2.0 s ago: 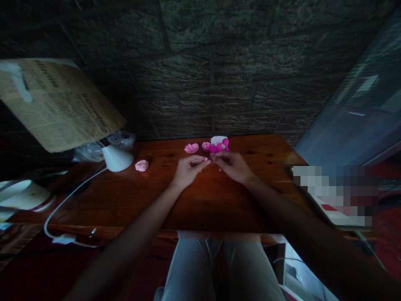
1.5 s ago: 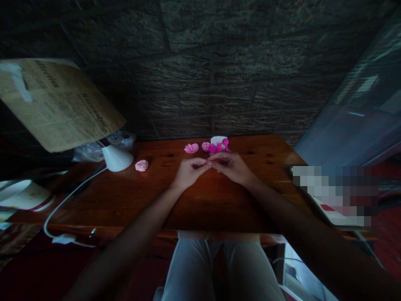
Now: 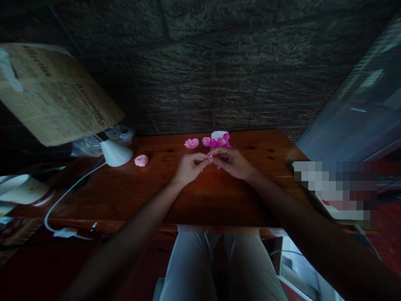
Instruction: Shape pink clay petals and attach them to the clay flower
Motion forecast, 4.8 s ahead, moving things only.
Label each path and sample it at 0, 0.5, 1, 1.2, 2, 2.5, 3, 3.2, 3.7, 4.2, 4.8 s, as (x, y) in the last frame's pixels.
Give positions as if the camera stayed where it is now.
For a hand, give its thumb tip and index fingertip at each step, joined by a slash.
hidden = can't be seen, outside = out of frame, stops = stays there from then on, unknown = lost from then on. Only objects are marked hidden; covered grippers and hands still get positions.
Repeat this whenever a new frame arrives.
small rolled pink clay bud: (210, 157) (210, 158) (210, 159) (211, 158) (211, 158) (212, 157) (214, 157) (213, 158) (213, 159) (211, 158) (208, 169)
small pink clay petal: hidden hidden hidden hidden hidden hidden (189, 166) (189, 166) (189, 166) (189, 166) (200, 160)
left hand: (213, 160)/(212, 162) (214, 161)/(213, 163) (214, 161)/(213, 166) (214, 162)/(214, 166) (215, 162)/(214, 164) (215, 162)/(215, 166) (192, 149)/(193, 148) (183, 144)/(185, 149) (189, 148)/(190, 152) (196, 159)/(195, 159) (203, 164)/(204, 159)
right hand: (209, 161)/(207, 159) (209, 160)/(208, 160) (209, 161)/(208, 159) (208, 160)/(208, 160) (209, 160)/(208, 160) (210, 158)/(209, 160) (211, 157)/(211, 156) (210, 158)/(211, 155) (210, 160)/(212, 154) (210, 164)/(209, 156) (208, 173)/(208, 165)

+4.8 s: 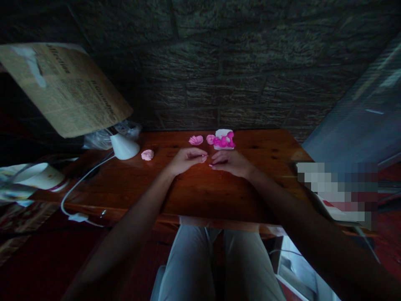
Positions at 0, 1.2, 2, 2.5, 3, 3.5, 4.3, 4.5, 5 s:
small rolled pink clay bud: (211, 166) (212, 166) (212, 166) (212, 166) (212, 166) (212, 161) (202, 141) (212, 115) (203, 129)
left hand: (207, 160)/(208, 156) (213, 162)/(210, 158) (207, 154)/(206, 154) (202, 157)/(202, 157) (209, 161)/(209, 155) (212, 163)/(213, 163) (205, 143)/(202, 144) (213, 117)/(208, 117) (202, 133)/(202, 129)
right hand: (211, 169)/(212, 161) (212, 159)/(208, 161) (225, 146)/(220, 148) (217, 154)/(214, 153) (217, 157)/(212, 159) (216, 153)/(214, 151) (217, 152)/(215, 157) (219, 150)/(218, 154) (218, 149)/(217, 150)

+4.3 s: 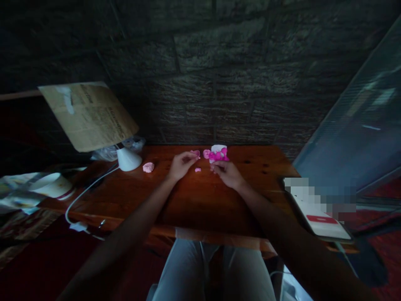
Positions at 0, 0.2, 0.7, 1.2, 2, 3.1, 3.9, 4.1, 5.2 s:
small rolled pink clay bud: (199, 157) (207, 135) (200, 147) (186, 146) (213, 186) (212, 184) stops
left hand: (201, 159)/(199, 159) (208, 137)/(204, 137) (199, 150)/(199, 146) (187, 145)/(185, 143) (214, 185)/(216, 184) (214, 183)/(215, 182) stops
right hand: (212, 167)/(211, 171) (214, 165)/(213, 169) (213, 164)/(213, 165) (219, 163)/(216, 163) (215, 170)/(211, 169) (215, 170)/(212, 170) (214, 168)/(210, 166) (214, 169)/(212, 169) (214, 173)/(210, 172)

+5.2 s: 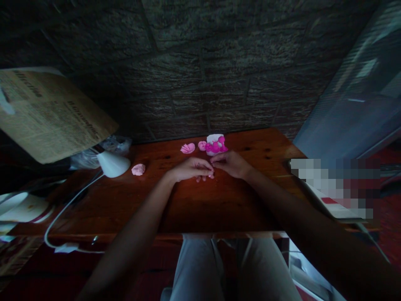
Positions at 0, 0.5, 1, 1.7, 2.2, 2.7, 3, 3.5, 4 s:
small rolled pink clay bud: (212, 176) (212, 174) (212, 176) (212, 176) (212, 175) (212, 177) (212, 177) (212, 170) (210, 157)
left hand: (213, 174)/(213, 173) (212, 175)/(214, 172) (213, 175)/(214, 173) (213, 175)/(214, 173) (214, 176)/(214, 173) (214, 175)/(214, 173) (214, 175)/(213, 174) (213, 173)/(214, 171) (208, 157)/(208, 153)
right hand: (212, 165)/(207, 165) (213, 164)/(208, 167) (213, 162)/(211, 165) (214, 163)/(209, 165) (212, 161)/(210, 161) (214, 158)/(215, 155) (212, 155)/(222, 153) (210, 162)/(213, 158) (211, 156)/(213, 153)

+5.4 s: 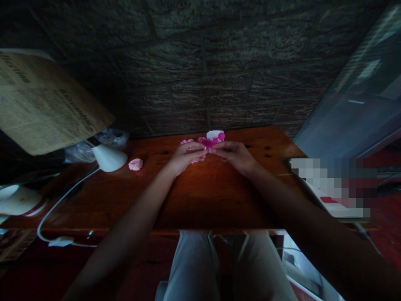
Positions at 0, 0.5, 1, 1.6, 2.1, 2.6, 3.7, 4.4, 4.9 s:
right hand: (211, 151)/(211, 151) (211, 153)/(213, 148) (210, 155)/(215, 150) (210, 157)/(214, 154) (209, 154)/(215, 152) (208, 159)/(214, 155) (208, 155)/(219, 155) (208, 155)/(207, 156) (207, 153)/(210, 158)

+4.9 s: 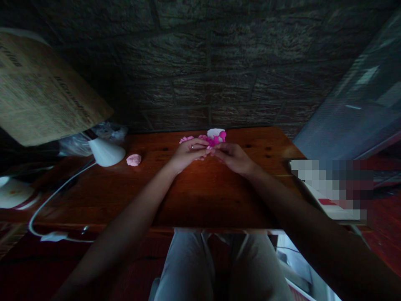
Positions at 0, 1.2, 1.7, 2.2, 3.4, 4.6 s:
right hand: (208, 151)/(210, 157) (212, 149)/(212, 151) stops

